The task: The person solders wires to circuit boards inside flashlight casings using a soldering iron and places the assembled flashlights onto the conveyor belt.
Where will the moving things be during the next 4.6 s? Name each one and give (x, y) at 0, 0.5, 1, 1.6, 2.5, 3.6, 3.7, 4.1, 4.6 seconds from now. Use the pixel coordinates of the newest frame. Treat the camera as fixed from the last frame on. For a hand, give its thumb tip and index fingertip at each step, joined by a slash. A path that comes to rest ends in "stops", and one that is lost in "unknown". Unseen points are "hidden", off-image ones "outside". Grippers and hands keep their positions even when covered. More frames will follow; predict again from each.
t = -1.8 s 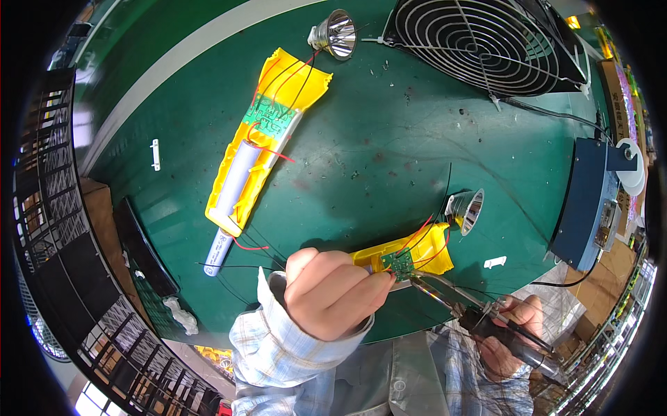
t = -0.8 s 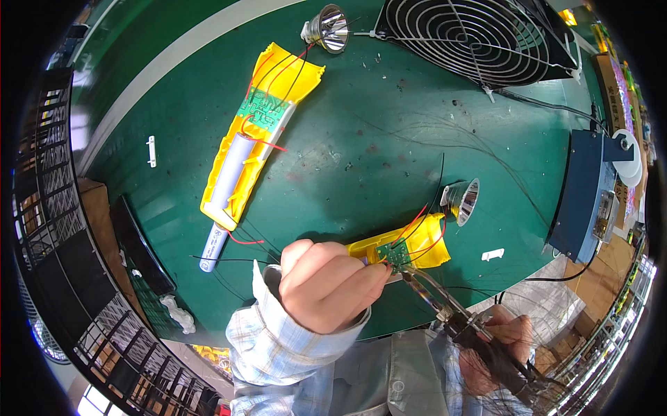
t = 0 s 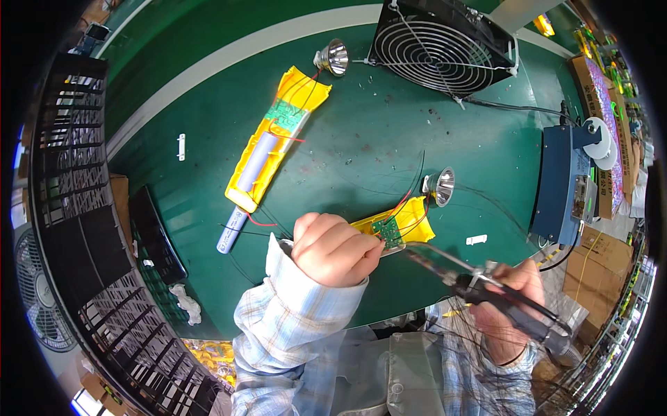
soldering iron with solder feed tube: (488, 295) (504, 297) (497, 285) (489, 286) (482, 283) (476, 292) (474, 292) (478, 287) (512, 288)
thin black wire: (252, 232) (252, 232) (273, 228) hidden hidden hidden hidden hidden hidden
left hand: (368, 245)/(370, 244) (257, 265)/(264, 254) (338, 271)/(327, 261) (371, 267)/(375, 258) (370, 265)/(374, 258) (372, 266)/(372, 259) (372, 264)/(372, 258) (372, 265)/(371, 257) (369, 261)/(365, 220)
right hand: (481, 303)/(499, 289) (509, 308)/(518, 297) (497, 297)/(506, 282) (489, 298)/(500, 280) (475, 297)/(495, 278) (461, 298)/(485, 289) (463, 297)/(487, 286) (474, 297)/(492, 283) (521, 301)/(525, 286)

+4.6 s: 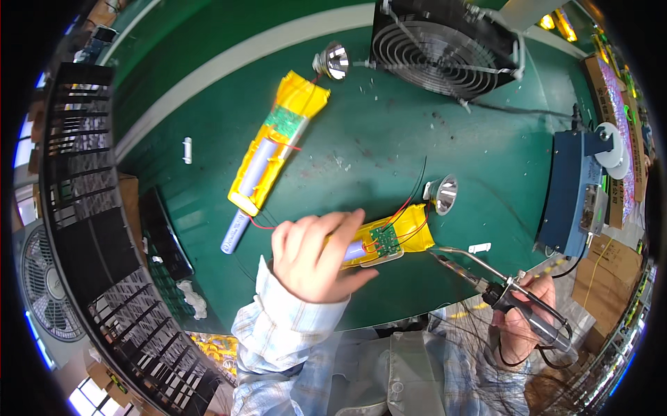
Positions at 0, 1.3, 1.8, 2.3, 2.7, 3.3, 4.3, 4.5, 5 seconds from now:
soldering iron with solder feed tube: (504, 300) (533, 276) (543, 278) (544, 293) (533, 311) (504, 315) (482, 279) (477, 280) (476, 283)
yellow flashlight casing with circuit board: (371, 241) (227, 41) (243, 28) (257, 19) stops
yellow flashlight casing with circuit board: hidden hidden hidden hidden hidden (382, 267) (385, 240) stops
left hand: (365, 265)/(359, 226) (209, 60)/(199, 69) outside outside (298, 228)/(254, 175) (352, 257)/(342, 229) (373, 260)/(376, 255) stops
right hand: (510, 314)/(519, 297) (534, 277)/(538, 272) (538, 274)/(539, 275) (542, 287)/(543, 291) (527, 313)/(534, 304) (499, 323)/(507, 312) (478, 294)/(495, 275) (474, 295)/(494, 275) (471, 288)/(491, 276)

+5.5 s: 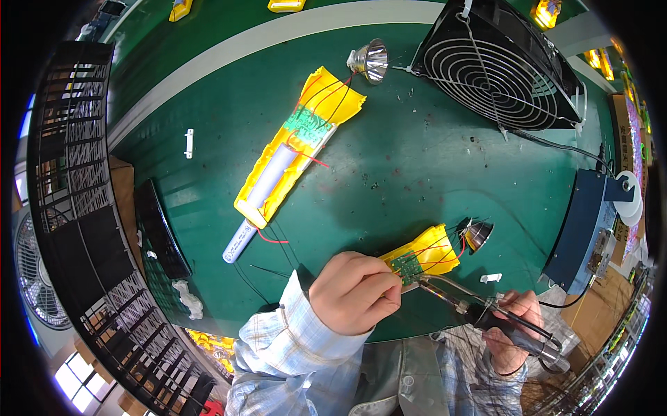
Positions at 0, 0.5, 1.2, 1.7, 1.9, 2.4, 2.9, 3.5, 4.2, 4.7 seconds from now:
soldering iron with solder feed tube: (492, 319) (491, 319) (486, 326) (478, 333) (476, 337) (488, 331) (472, 336) (452, 347) (495, 347) (502, 337)
left hand: (391, 286)/(395, 281) (389, 284)/(393, 280) (395, 283)/(395, 277) (395, 279)/(394, 277) (394, 279)/(393, 277) (393, 278)/(393, 276) (393, 279)/(394, 275) (392, 278)/(393, 277) (392, 280)/(394, 277) (298, 303)/(297, 293)
right hand: (486, 325)/(507, 316) (484, 331)/(505, 315) (477, 336)/(495, 331) (467, 343)/(488, 336) (459, 342)/(488, 332) (478, 343)/(503, 329) (455, 350)/(483, 339) (462, 357)/(461, 344) (502, 365)/(512, 344) (512, 355)/(517, 338)

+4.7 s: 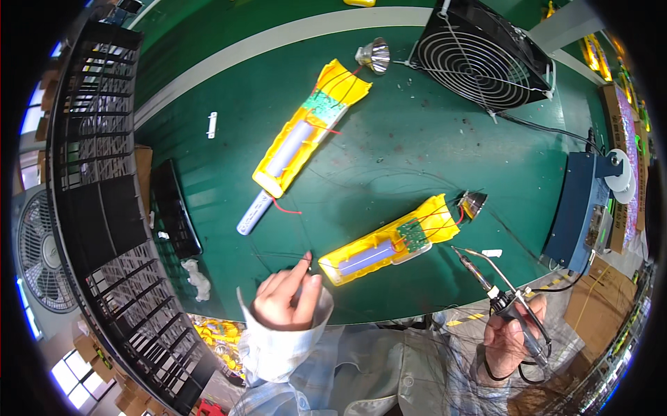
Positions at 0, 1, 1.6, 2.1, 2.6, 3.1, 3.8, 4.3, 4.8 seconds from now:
soldering iron with solder feed tube: (505, 306) (500, 295) (495, 294) (491, 290) (515, 291) (484, 278) (466, 279) (526, 287) (513, 313)
yellow flashlight casing with circuit board: (390, 244) (390, 244) (390, 244) (390, 244) (409, 243) (411, 251) (415, 250) (418, 267) (416, 272)
thin black wire: (281, 255) (300, 228) (304, 231) (304, 232) (305, 230) (302, 234) (303, 233) (293, 250) (290, 249)
left hand: (307, 276)/(306, 266) (396, 259)/(399, 254) (397, 256)/(398, 251) (398, 257)/(400, 252) (400, 258)/(402, 250) (402, 260)/(399, 253) (404, 257)/(400, 250) (405, 272)/(404, 270) (407, 281)/(414, 273)
right hand: (517, 320)/(520, 308) (513, 303)/(517, 293) (493, 308)/(512, 293) (490, 304)/(509, 289) (529, 305)/(532, 286) (448, 316)/(461, 300) (438, 296)/(436, 296) (555, 317)/(560, 267) (524, 322)/(536, 311)

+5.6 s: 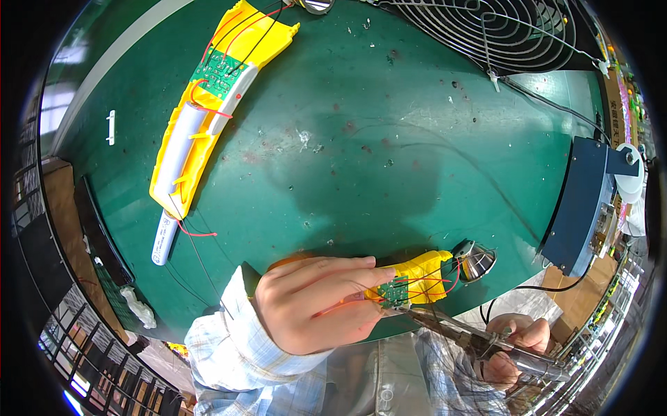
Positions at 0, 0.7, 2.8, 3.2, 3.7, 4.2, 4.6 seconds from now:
soldering iron with solder feed tube: (488, 345) (487, 347) (549, 340) (545, 323) (534, 331) (517, 352) (510, 343)
yellow flashlight casing with circuit board: hidden hidden hidden hidden hidden (372, 279) (364, 302)
left hand: (366, 304)/(366, 305) (365, 305)/(363, 306) outside outside unknown
right hand: (488, 358)/(520, 340) (502, 354)/(546, 314) (569, 326)/(553, 320) (561, 300)/(554, 298) (546, 331)/(543, 324) (529, 358)/(528, 349) (521, 353)/(526, 342)

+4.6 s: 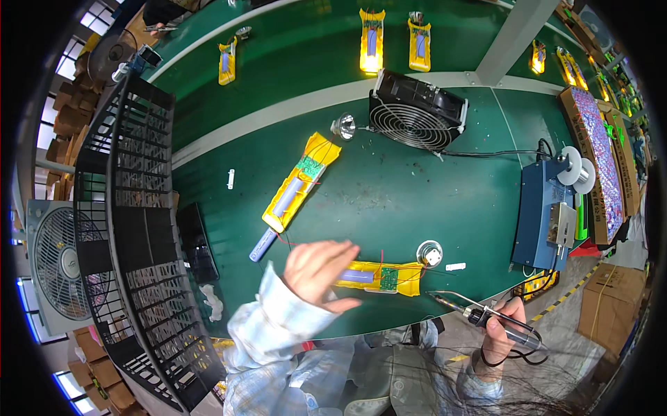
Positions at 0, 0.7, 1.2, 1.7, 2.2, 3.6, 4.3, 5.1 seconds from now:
soldering iron with solder feed tube: (485, 316) (463, 310) (456, 314) (454, 315) (450, 312) (447, 320) (463, 329) (465, 331)
yellow flashlight casing with circuit board: (373, 278) (384, 282) (384, 281) (383, 280) (384, 280) (384, 281) (387, 279) (369, 275)
left hand: (347, 286)/(355, 255) (378, 299)/(376, 292) (374, 289)/(375, 289) (373, 286)/(375, 286) (373, 285)/(375, 286) (372, 286)/(374, 288) (371, 283)/(374, 284) (312, 310)/(301, 286)
right hand: (493, 319)/(502, 318) (469, 314)/(488, 306) (452, 318)/(471, 312) (448, 317)/(467, 314) (449, 315)/(468, 311) (435, 324)/(457, 318) (461, 333)/(477, 333) (470, 332)/(483, 335)

